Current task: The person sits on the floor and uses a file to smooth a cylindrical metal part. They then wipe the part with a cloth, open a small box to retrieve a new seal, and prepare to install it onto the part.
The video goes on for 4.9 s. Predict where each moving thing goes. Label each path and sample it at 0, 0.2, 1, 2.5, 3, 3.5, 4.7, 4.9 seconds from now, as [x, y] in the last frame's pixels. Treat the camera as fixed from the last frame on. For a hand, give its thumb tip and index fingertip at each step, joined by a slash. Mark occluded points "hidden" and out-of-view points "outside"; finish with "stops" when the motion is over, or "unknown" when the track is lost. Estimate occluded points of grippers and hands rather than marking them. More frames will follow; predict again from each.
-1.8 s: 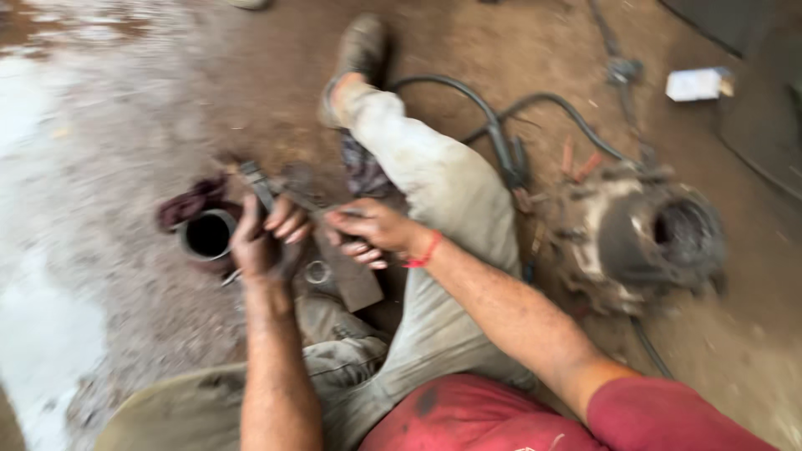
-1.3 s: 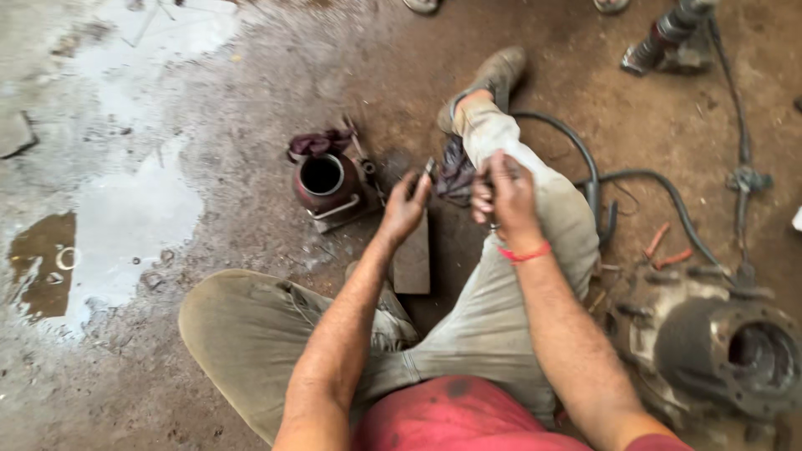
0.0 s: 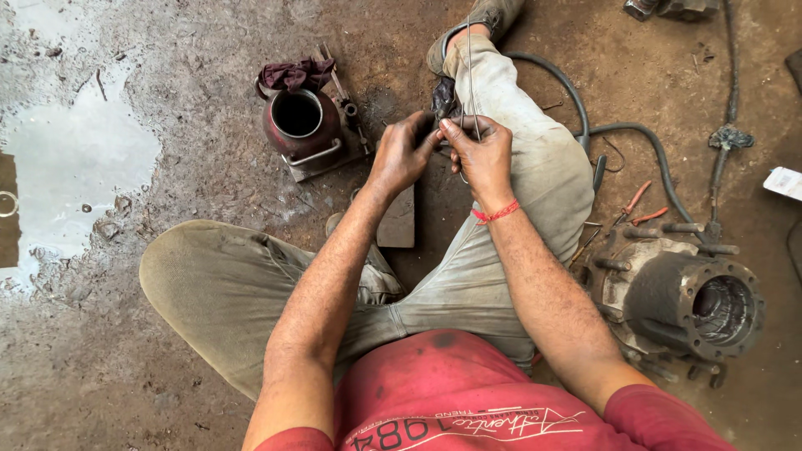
cylindrical metal plunger: [430, 125] [431, 120] [410, 112] [392, 96] [378, 85] [380, 77] [390, 75] [389, 77]
thin metal pick with looped handle: [474, 106] [470, 106] [449, 124] [428, 122] [433, 121] stops
left hand: [443, 131]/[434, 117] [438, 132]/[421, 123] [420, 119]/[423, 112] [385, 101]/[388, 101] [363, 83]/[382, 93] [370, 75]/[390, 91] [384, 87]/[389, 85] [387, 88]/[386, 80]
right hand: [443, 122]/[444, 125] [444, 121]/[444, 125] [449, 114]/[438, 108] [448, 151]/[432, 123] [459, 153]/[440, 128] [455, 145]/[449, 113] [457, 152]/[447, 121] [457, 154]/[446, 122]

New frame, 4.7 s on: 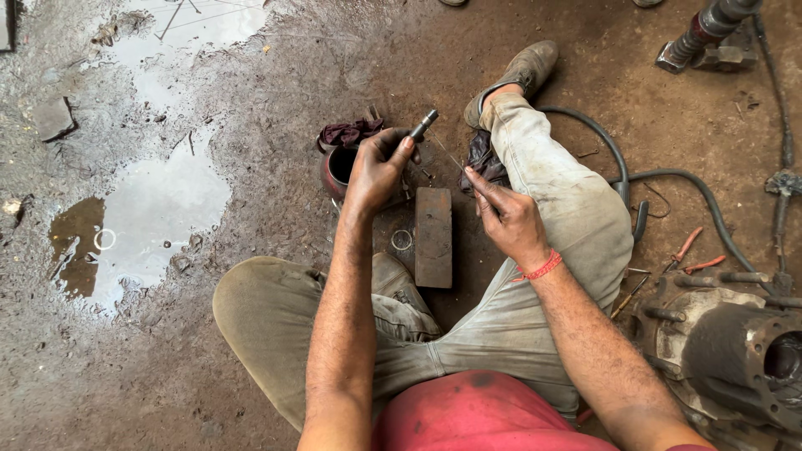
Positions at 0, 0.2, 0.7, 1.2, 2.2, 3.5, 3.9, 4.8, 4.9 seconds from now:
cylindrical metal plunger: [417, 130] [417, 132] [417, 135] [413, 134] [413, 128] [448, 121] [441, 105] [518, 175] [515, 185]
thin metal pick with looped handle: [461, 167] [460, 168] [462, 170] [462, 169] [461, 168] [577, 302] hidden hidden hidden
left hand: [412, 140]/[416, 138] [414, 141]/[414, 134] [408, 137]/[414, 148] [410, 137]/[408, 132] [408, 131]/[406, 121] [438, 113]/[439, 135] [425, 85]/[466, 87] [543, 170]/[553, 152] [530, 177]/[531, 159]
right hand: [477, 195]/[467, 168] [477, 197]/[466, 169] [479, 198]/[467, 171] [482, 198]/[468, 170] [473, 192]/[463, 167] [564, 304]/[564, 306] [560, 295]/[574, 288] [530, 194]/[521, 189] [531, 196]/[521, 191]

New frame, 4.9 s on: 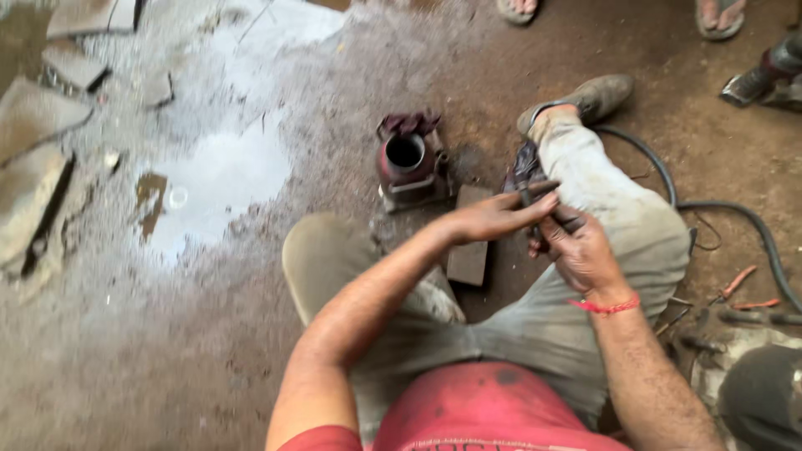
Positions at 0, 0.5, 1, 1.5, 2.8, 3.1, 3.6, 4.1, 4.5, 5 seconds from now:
cylindrical metal plunger: [529, 210] [508, 231] [507, 206] [678, 87] [476, 190] [470, 188] [503, 182] [494, 223] [517, 201] [448, 210]
maroon cloth rag: [409, 123] [370, 163] [511, 223] [557, 157] [447, 162] [450, 161] [442, 170] [456, 173] [437, 212] [478, 211]
left hand: [542, 203]/[545, 188] [391, 168]/[377, 164] [487, 191]/[482, 183] [461, 115]/[463, 96] [460, 172]/[481, 180] [451, 177]/[476, 184] [428, 189]/[443, 177] [475, 198]/[474, 199] [450, 187]/[456, 184] [456, 181]/[492, 182]
right hand: [543, 221]/[534, 216] [520, 238]/[505, 241] [499, 217]/[494, 211] [608, 109]/[637, 124] [476, 204]/[483, 214] [478, 209]/[482, 224] [505, 197]/[519, 189] [494, 236]/[521, 230] [508, 214]/[523, 204] [484, 224]/[490, 191]

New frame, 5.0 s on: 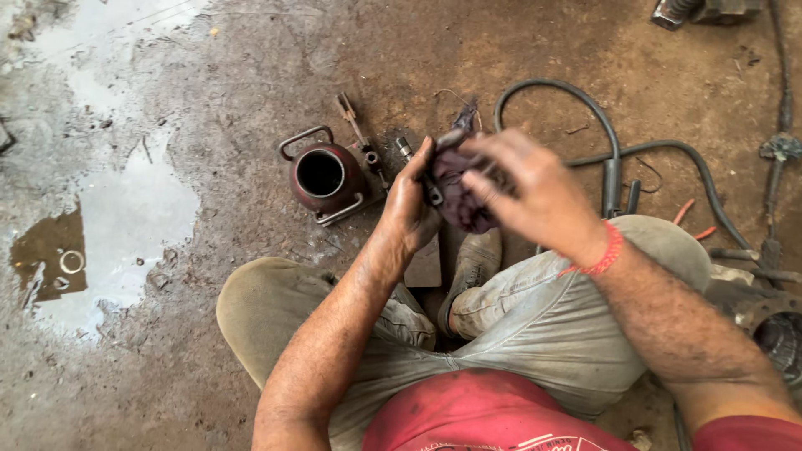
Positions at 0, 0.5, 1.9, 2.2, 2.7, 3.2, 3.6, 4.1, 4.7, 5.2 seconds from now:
cylindrical metal plunger: [420, 172] [370, 156] [428, 184] [437, 139] [443, 150] [390, 120] [390, 122] [390, 124] [390, 128] [369, 90]
maroon cloth rag: [464, 185] [507, 136] [454, 160] [486, 170] [450, 152] [491, 128] [430, 141] [480, 111] [433, 165] [411, 237]
left hand: [426, 139]/[465, 136] [397, 142]/[407, 125] [440, 165]/[454, 192] [426, 159]/[454, 167] [446, 187]/[444, 160] [416, 135]/[412, 122] [401, 124]/[424, 114] [434, 100]/[463, 102] [387, 92]/[399, 102] [385, 102]/[398, 98]
right hand: [464, 190]/[467, 150] [556, 96]/[546, 93] [461, 164]/[458, 142] [491, 128]/[476, 125] [434, 159]/[442, 136] [511, 103]/[491, 92] [438, 154]/[443, 141] [420, 138]/[434, 102] [426, 138]/[436, 141] [416, 241]/[412, 229]

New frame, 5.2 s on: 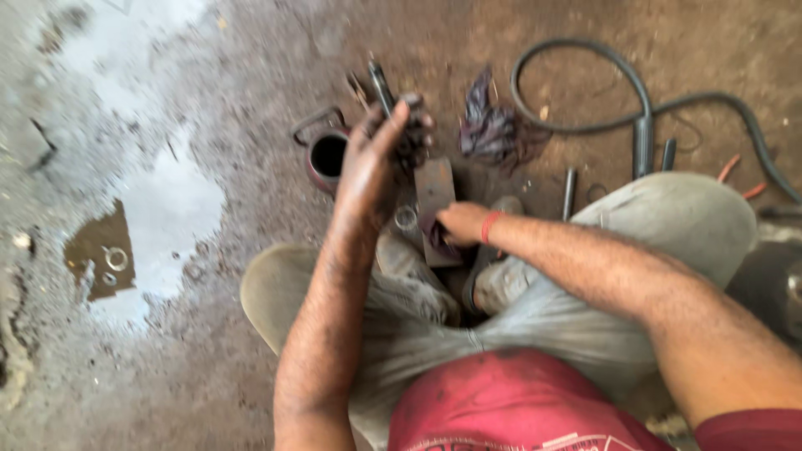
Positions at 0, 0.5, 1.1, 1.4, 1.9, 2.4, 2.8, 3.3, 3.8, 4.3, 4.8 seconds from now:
cylindrical metal plunger: [383, 95] [425, 128] hidden hidden hidden [411, 122] [425, 115] [449, 142] hidden hidden hidden
small yellow cardboard box: hidden hidden [562, 336] [562, 336] [541, 336] [579, 315] [595, 306] [768, 124] [466, 158] [424, 149] [428, 142]
left hand: [400, 107]/[414, 100] [414, 113]/[441, 112] [397, 130]/[406, 138] [365, 127]/[368, 137] [392, 121]/[403, 128] [398, 122]/[400, 142] [413, 110]/[419, 128] [460, 144]/[468, 165] [433, 130]/[492, 140] [414, 137]/[460, 132] [388, 142]/[458, 132]
right hand: [447, 239]/[443, 227] [432, 220]/[426, 203] outside [601, 357]/[605, 348] [534, 343]/[533, 316] [567, 334]/[585, 301] [572, 325]/[603, 298] [686, 161]/[796, 103] [496, 190]/[457, 133] [469, 201]/[474, 171] [462, 192]/[460, 160]

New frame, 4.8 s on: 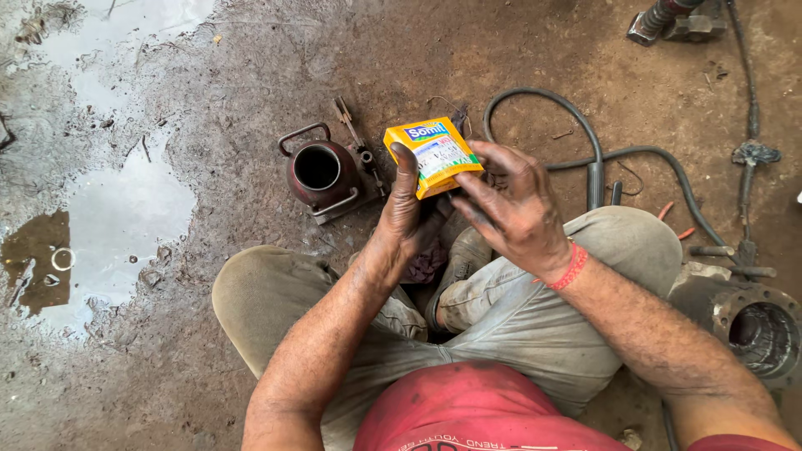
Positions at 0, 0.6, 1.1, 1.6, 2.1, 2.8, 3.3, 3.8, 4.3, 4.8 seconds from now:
small yellow cardboard box: [432, 155] [433, 164] [444, 175] [443, 173] [440, 171] [448, 181] [455, 181] [408, 167] [425, 163] [416, 160]
clear plastic bag of seals: hidden hidden hidden hidden hidden hidden hidden [444, 168] [447, 190] [505, 171]
left hand: [388, 152]/[451, 146] [409, 141]/[463, 144] [434, 144]/[473, 146] [403, 144]/[451, 154] [408, 143]/[460, 152] [442, 143]/[482, 145] [451, 144]/[483, 145] [376, 127]/[429, 139] [393, 135]/[433, 141] [376, 122]/[423, 136]
right hand: [458, 205]/[461, 175] [449, 198]/[451, 175] [466, 212]/[469, 189] [453, 209]/[459, 191] [451, 210]/[470, 194] [464, 228]/[460, 190] [474, 219]/[483, 206] [440, 237]/[425, 215] [444, 207]/[447, 172] [531, 203]/[527, 168]

